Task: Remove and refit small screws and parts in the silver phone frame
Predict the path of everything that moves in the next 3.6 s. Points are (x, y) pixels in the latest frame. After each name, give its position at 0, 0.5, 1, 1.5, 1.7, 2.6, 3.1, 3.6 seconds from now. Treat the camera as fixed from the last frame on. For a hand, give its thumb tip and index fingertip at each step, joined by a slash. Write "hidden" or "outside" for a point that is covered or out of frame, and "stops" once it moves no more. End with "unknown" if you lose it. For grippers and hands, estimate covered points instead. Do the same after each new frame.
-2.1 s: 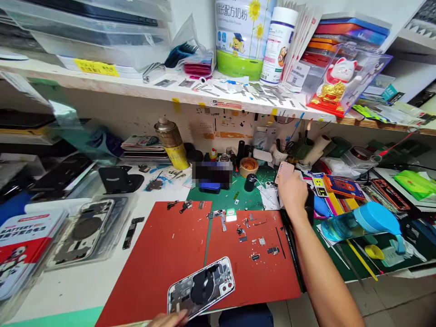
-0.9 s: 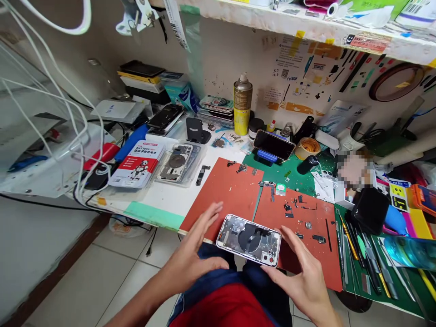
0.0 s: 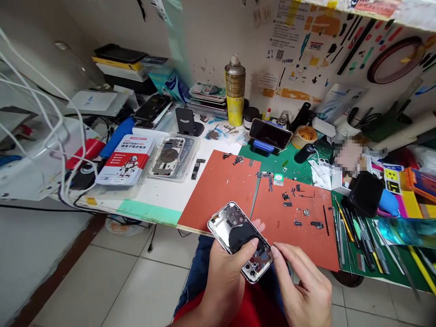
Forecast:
left hand: (258, 236)/(251, 222) (260, 240)/(255, 227) (262, 239)/(257, 228) (265, 233)/(257, 224) (267, 231)/(258, 222) (265, 238)/(253, 227) (266, 232)/(254, 222) (269, 233)/(259, 223)
right hand: (276, 252)/(272, 249) (274, 252)/(266, 252) (273, 253)/(268, 253) (278, 256)/(273, 247) (279, 256)/(273, 249) (290, 257)/(278, 258) (287, 254)/(278, 249) (283, 256)/(277, 249)

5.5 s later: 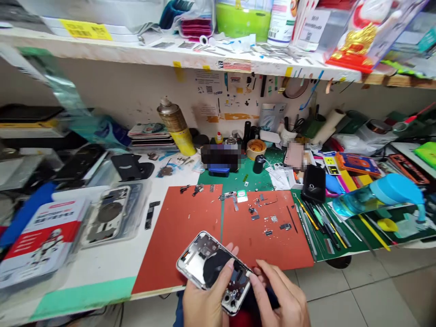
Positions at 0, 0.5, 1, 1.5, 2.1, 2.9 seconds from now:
silver phone frame: (215, 271) (221, 264) (221, 265) (237, 288) (227, 280) (213, 261)
left hand: (240, 256)/(227, 246) (242, 253)/(229, 242) (239, 252)/(228, 240) (209, 258)/(224, 246) (232, 304)/(235, 256) (218, 284)/(218, 243)
right hand: (260, 279)/(256, 266) (253, 281)/(244, 277) unknown

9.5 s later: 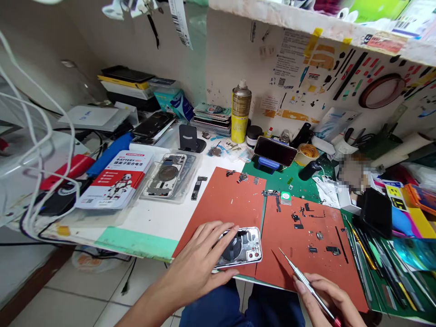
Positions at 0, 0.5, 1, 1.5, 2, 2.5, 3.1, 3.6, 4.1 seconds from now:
silver phone frame: (233, 247) (231, 246) (248, 271) (243, 289) (247, 286) (247, 283) (251, 279) stops
silver screwdriver with red cap: hidden (279, 238) (278, 249) stops
left hand: (231, 262)/(240, 229) (228, 259)/(231, 230) (243, 285)/(228, 241) (228, 246)/(245, 234) (225, 245)/(237, 231) (228, 255)/(248, 237) (234, 258)/(251, 235) stops

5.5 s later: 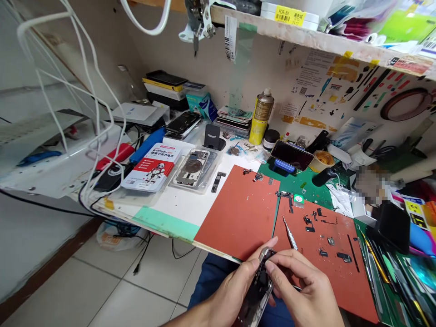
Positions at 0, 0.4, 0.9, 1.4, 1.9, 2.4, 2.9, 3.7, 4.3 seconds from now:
silver phone frame: (258, 291) (256, 292) (255, 292) (256, 292) (255, 287) (255, 283) (255, 284) (256, 250) (255, 235)
left hand: (257, 256)/(275, 243) (259, 254)/(274, 240) (257, 253)/(272, 241) (259, 253)/(271, 240) (257, 251)/(269, 233) (258, 261)/(269, 233) (267, 261)/(269, 233) (217, 228)/(244, 221) (264, 231)/(255, 221)
right hand: (268, 264)/(261, 264) (263, 257)/(256, 258) (264, 251)/(256, 257) (266, 255)/(262, 264) (267, 250)/(263, 262) (269, 253)/(263, 266) (276, 257)/(269, 261) (298, 255)/(284, 246) (275, 264)/(277, 257)

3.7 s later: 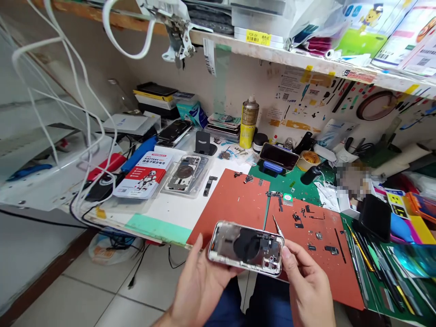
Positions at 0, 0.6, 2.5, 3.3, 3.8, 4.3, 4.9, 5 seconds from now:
silver phone frame: (246, 248) (245, 234) hidden (231, 231) stops
metal tweezers: hidden hidden hidden hidden (279, 202) (277, 207) (275, 222) (275, 217)
left hand: (208, 230)/(235, 222) (252, 229)/(246, 221) unknown
right hand: (283, 249)/(273, 243) (265, 260)/(268, 255) (369, 273)/(375, 285) unknown

